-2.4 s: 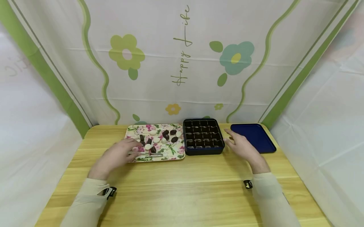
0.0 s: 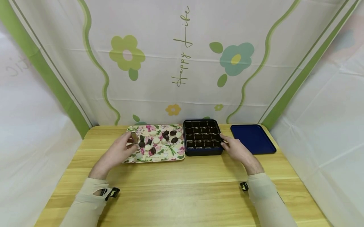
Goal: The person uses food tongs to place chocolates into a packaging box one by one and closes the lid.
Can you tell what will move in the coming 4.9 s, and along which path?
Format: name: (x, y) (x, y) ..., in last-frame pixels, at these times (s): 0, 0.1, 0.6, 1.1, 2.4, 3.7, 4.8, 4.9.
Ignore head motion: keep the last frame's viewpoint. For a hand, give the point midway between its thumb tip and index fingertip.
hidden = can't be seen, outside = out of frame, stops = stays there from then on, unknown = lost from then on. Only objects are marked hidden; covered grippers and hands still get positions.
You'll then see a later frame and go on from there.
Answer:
metal food tongs: (136, 141) (137, 141) (124, 131) (126, 135) (123, 134) (150, 135) (184, 131) (187, 131)
left hand: (136, 145) (137, 146) (125, 132) (127, 136) (124, 134) (151, 134) (186, 129) (189, 129)

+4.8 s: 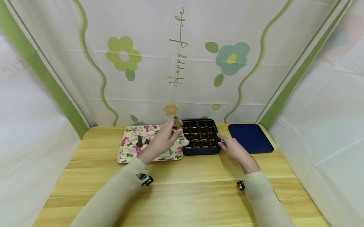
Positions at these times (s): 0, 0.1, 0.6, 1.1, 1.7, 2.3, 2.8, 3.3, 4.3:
metal food tongs: (180, 131) (183, 130) (187, 131) (170, 122) (162, 131) (162, 136) (161, 130) (168, 140) (186, 127)
round white chocolate: hidden hidden hidden hidden hidden hidden hidden (168, 151) (188, 137)
left hand: (182, 129) (185, 128) (187, 125) (173, 120) (162, 130) (162, 130) (160, 127) (169, 140) (188, 125)

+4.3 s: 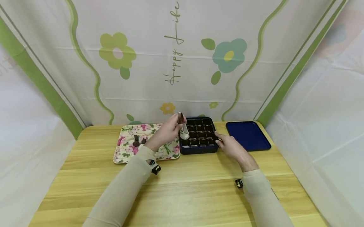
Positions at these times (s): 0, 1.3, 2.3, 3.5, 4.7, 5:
metal food tongs: (183, 125) (149, 131) (151, 134) (152, 140) (162, 140) (160, 140)
left hand: (185, 124) (150, 127) (152, 135) (153, 142) (161, 138) (161, 140)

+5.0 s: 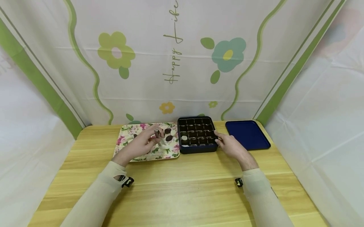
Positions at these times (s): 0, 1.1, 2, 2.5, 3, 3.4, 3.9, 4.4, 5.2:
metal food tongs: (160, 139) (165, 138) (148, 128) (159, 136) (164, 127) (180, 117) (181, 116) (170, 121) (166, 120)
round white chocolate: hidden hidden hidden (161, 148) (168, 138) (184, 128) stops
left hand: (161, 139) (167, 140) (146, 124) (159, 134) (166, 126) (181, 113) (178, 107) (172, 117) (167, 117)

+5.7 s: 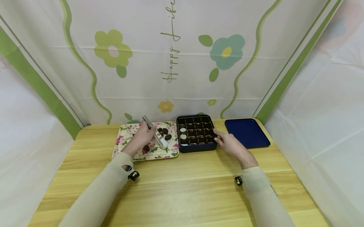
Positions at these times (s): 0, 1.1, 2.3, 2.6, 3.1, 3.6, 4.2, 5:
metal food tongs: (155, 132) (165, 136) (171, 136) (169, 131) (179, 112) (176, 111) (155, 121) (167, 127)
white chocolate: (164, 144) (167, 148) (170, 144) (170, 143) (183, 121) (182, 124) stops
left hand: (153, 126) (165, 131) (175, 138) (171, 130) (180, 109) (177, 107) (157, 117) (168, 126)

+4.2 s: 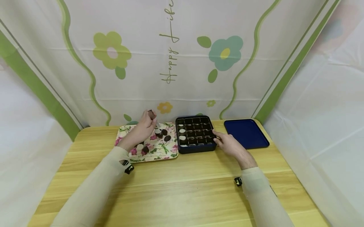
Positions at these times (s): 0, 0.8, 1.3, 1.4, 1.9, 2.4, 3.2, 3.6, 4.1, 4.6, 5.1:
metal food tongs: (154, 122) (166, 128) (180, 125) (184, 127) (190, 133) (166, 123) (160, 134) (153, 131) (153, 130) (153, 131) (157, 129)
oval dark chocolate: (167, 138) (168, 138) (185, 136) (188, 137) (192, 143) stops
left hand: (156, 118) (167, 127) (182, 122) (186, 124) (192, 130) (168, 120) (161, 130) (153, 125) (153, 128) (154, 128) (158, 126)

